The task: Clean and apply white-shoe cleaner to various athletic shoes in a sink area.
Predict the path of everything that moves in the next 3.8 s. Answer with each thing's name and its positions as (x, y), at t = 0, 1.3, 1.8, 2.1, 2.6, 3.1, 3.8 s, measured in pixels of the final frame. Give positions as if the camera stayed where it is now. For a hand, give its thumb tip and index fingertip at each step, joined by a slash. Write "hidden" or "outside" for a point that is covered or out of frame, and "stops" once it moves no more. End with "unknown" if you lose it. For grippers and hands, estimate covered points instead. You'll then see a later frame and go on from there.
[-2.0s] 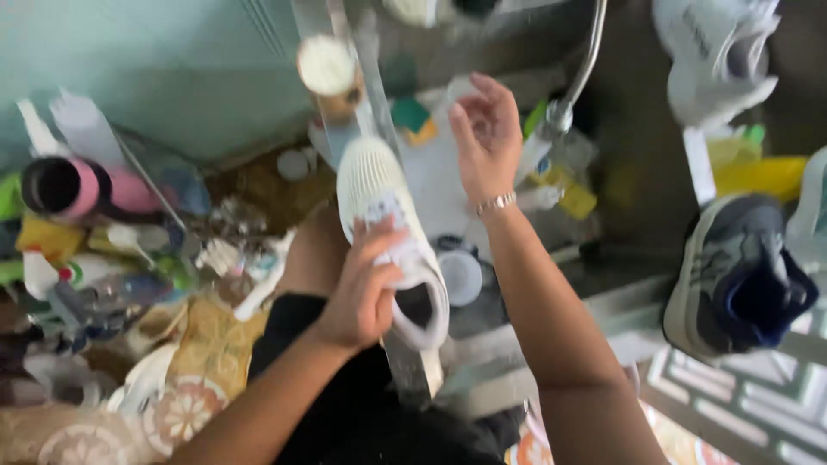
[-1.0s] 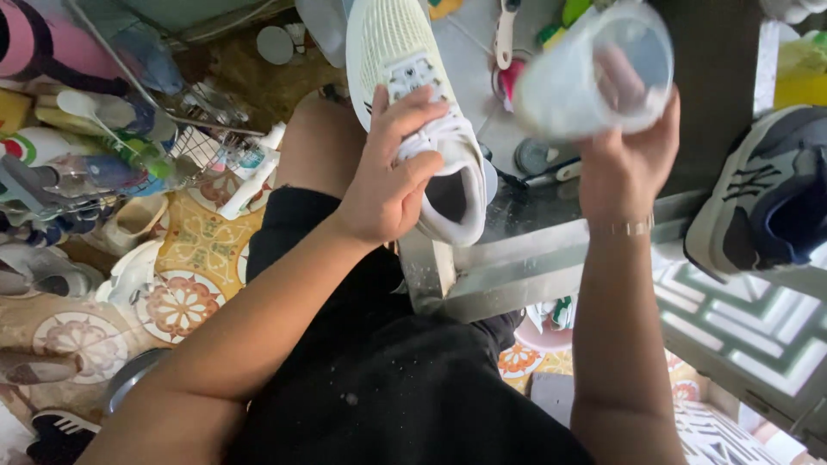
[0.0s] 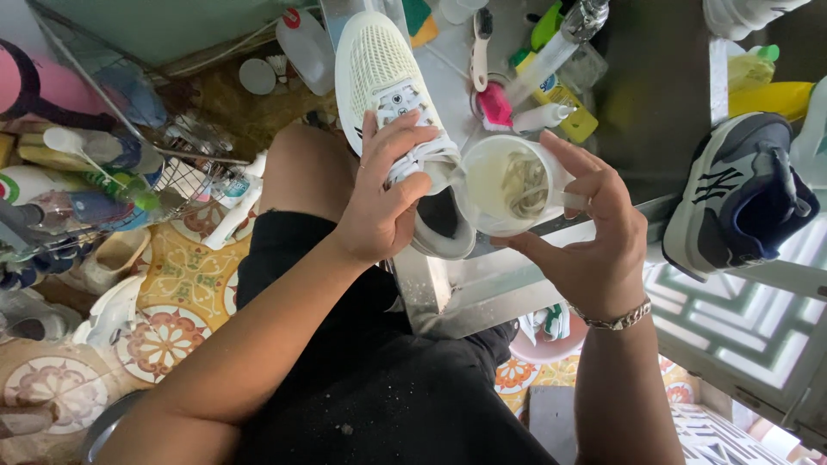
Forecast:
white knit sneaker with black side logo: (401, 129) (402, 131) (401, 130) (409, 130) (420, 123) stops
translucent plastic measuring jug: (514, 185) (522, 192) (520, 191) (548, 192) (561, 207) (527, 206) (508, 202)
left hand: (422, 183)/(425, 186) (421, 183)/(425, 188) (421, 184)/(425, 189) (418, 195)/(386, 182) (415, 211)/(436, 215) (417, 216)/(426, 196) (422, 220)/(430, 199)
right hand: (492, 232)/(564, 196) (503, 237)/(576, 213) (504, 236)/(574, 208) (533, 239)/(585, 203) (544, 256)/(605, 217) (499, 262)/(570, 237) (472, 261)/(546, 212)

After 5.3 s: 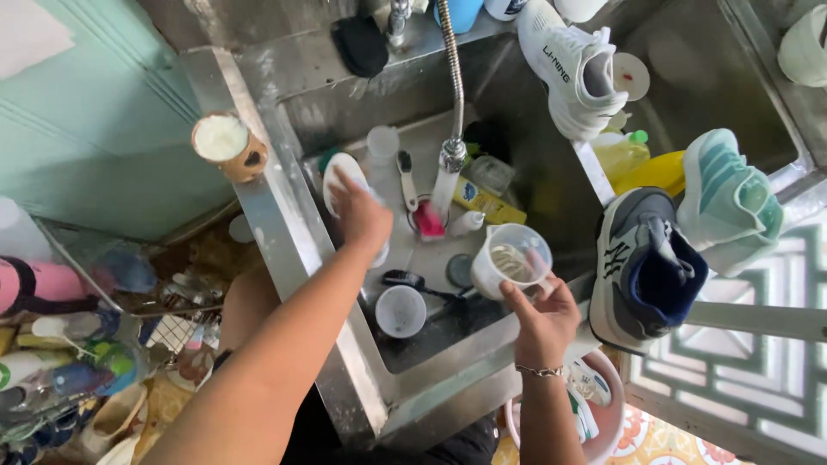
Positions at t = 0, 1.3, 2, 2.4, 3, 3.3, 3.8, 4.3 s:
translucent plastic measuring jug: (512, 261) (293, 44) stops
white Li-Ning sneaker: (570, 70) (585, 20) (501, 223) (435, 231) (433, 180) stops
left hand: (380, 207)/(334, 169) (472, 157)/(474, 162) (453, 206)/(465, 235) (425, 227)/(431, 236) (403, 195)/(408, 201) (367, 167)/(370, 166) (380, 139)/(383, 144) (437, 132)/(447, 140)
right hand: (509, 287)/(536, 294) (576, 66)/(596, 47) (497, 267)/(497, 265) (430, 254)/(444, 255) (416, 214)/(424, 189) (443, 211)/(461, 183) (468, 212)/(475, 204) (469, 208)/(472, 200)

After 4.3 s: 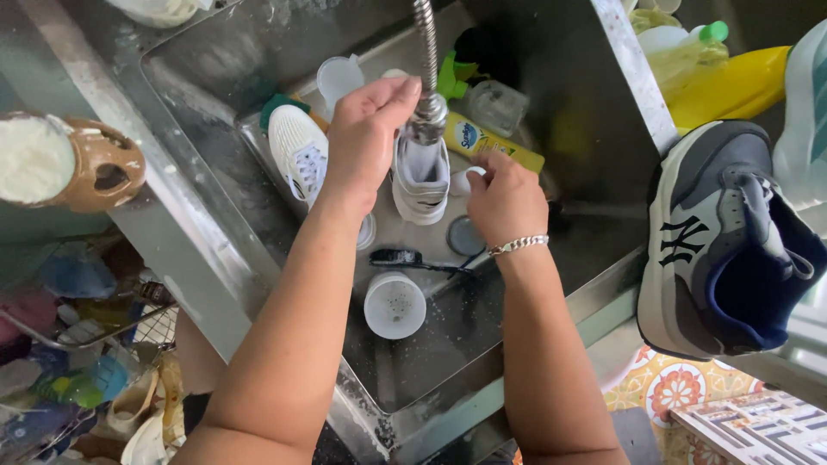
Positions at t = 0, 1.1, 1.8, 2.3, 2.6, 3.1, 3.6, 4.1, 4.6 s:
white Li-Ning sneaker: (419, 161) (417, 168) (407, 197) (414, 210) (386, 216) (358, 213) (324, 192) (370, 221) (363, 393)
black scrub brush: (407, 260) (407, 260) (407, 260) (407, 260) (407, 260) (407, 260) (411, 248) (449, 270) (530, 316)
left hand: (412, 82)/(430, 91) (428, 105)/(429, 79) (362, 12)/outside unknown
right hand: (471, 178)/(475, 164) (427, 184)/(436, 162) (406, 239)/(420, 213) (434, 277)/(441, 250) (414, 312)/(417, 282) (438, 253)/(446, 243) (452, 252)/(457, 246) (417, 297)/(417, 271) (529, 333)/(530, 324)

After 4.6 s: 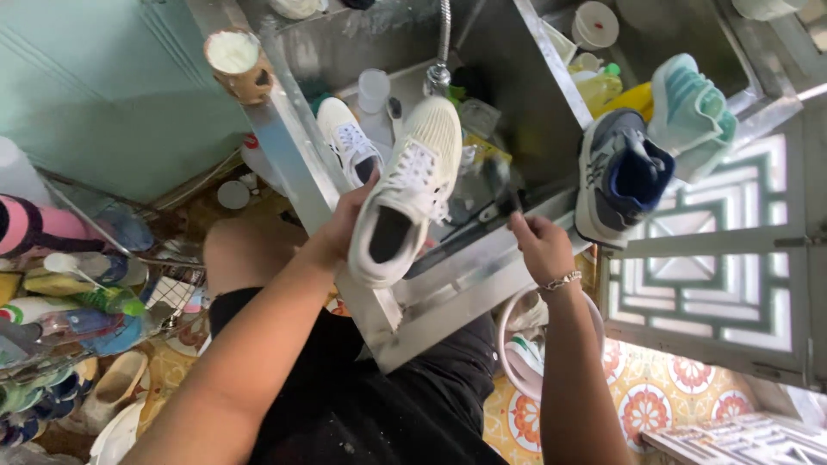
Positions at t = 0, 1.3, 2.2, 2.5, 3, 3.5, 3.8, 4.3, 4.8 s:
white Li-Ning sneaker: (408, 187) (432, 242) (436, 234) (442, 228) (442, 220) (436, 217) (435, 223) (439, 219) (444, 217)
black scrub brush: (507, 194) (475, 225) (461, 231) (455, 233) (439, 231) (455, 233) (457, 243) (445, 255) (457, 238)
left hand: (375, 168)/(429, 187) (384, 205)/(449, 212) (370, 203)/(449, 212) (381, 207)/(452, 215) (368, 197)/(445, 204) (366, 201)/(448, 211) (365, 206)/(448, 218) (356, 200)/(443, 213) (369, 205)/(451, 215)
right hand: (507, 223)/(508, 228) (489, 257)/(499, 230) (467, 265)/(471, 248) (461, 264)/(465, 244) (453, 265)/(456, 246) (463, 264)/(465, 248) (466, 270)/(468, 254) (463, 278)/(463, 261) (469, 272)/(469, 256)

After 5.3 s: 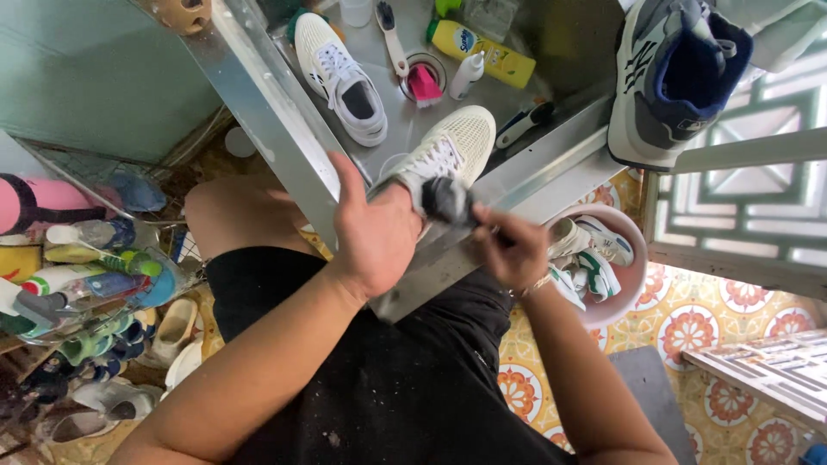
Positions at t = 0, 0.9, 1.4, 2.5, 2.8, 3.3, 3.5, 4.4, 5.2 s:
white Li-Ning sneaker: (434, 161) (445, 161) (453, 161) (432, 172) (429, 170) (449, 163) (449, 164) (389, 208) (380, 198)
black scrub brush: (452, 204) (453, 213) (439, 192) (477, 184) (497, 187) (453, 194) (438, 196) (255, 31) (368, 15)
left hand: (329, 153)/(446, 155) (332, 153)/(455, 157) (339, 158)/(454, 167) (441, 210)/(449, 190) (418, 191)/(447, 163) (365, 156)/(455, 156) (366, 153)/(459, 154) (390, 188)/(409, 199) (347, 179)/(398, 170)
right hand: (475, 225)/(476, 206) (482, 231)/(484, 209) (474, 229)/(472, 206) (492, 214)/(498, 198) (501, 225)/(505, 205) (479, 224)/(480, 205) (475, 226)/(475, 206) (298, 49)/outside (406, 58)/(405, 27)

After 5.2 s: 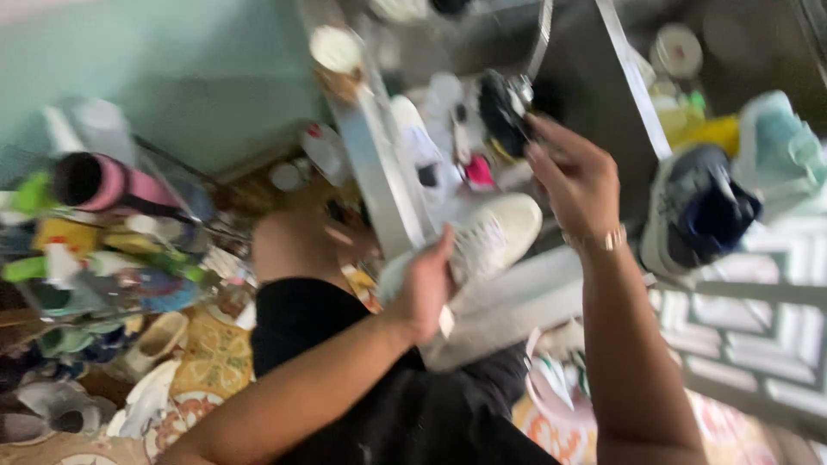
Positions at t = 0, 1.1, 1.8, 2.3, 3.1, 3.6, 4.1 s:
white Li-Ning sneaker: (468, 252) (489, 259) (477, 263) (468, 274) (470, 267) (464, 272) (472, 263)
black scrub brush: (505, 116) (511, 240) (496, 279) (561, 251) (486, 292) (539, 271) (439, 300)
left hand: (447, 229)/(487, 233) (465, 243)/(481, 232) (502, 347)/(495, 310) (500, 354)/(495, 305) (497, 359)/(492, 318) (499, 360)/(487, 303) (490, 352)/(492, 307)
right hand: (526, 154)/(528, 131) (547, 270)/(557, 255) (539, 315)/(541, 293) (560, 291)/(562, 278) (523, 311)/(523, 291) (547, 303)/(546, 286) (496, 316)/(491, 291)

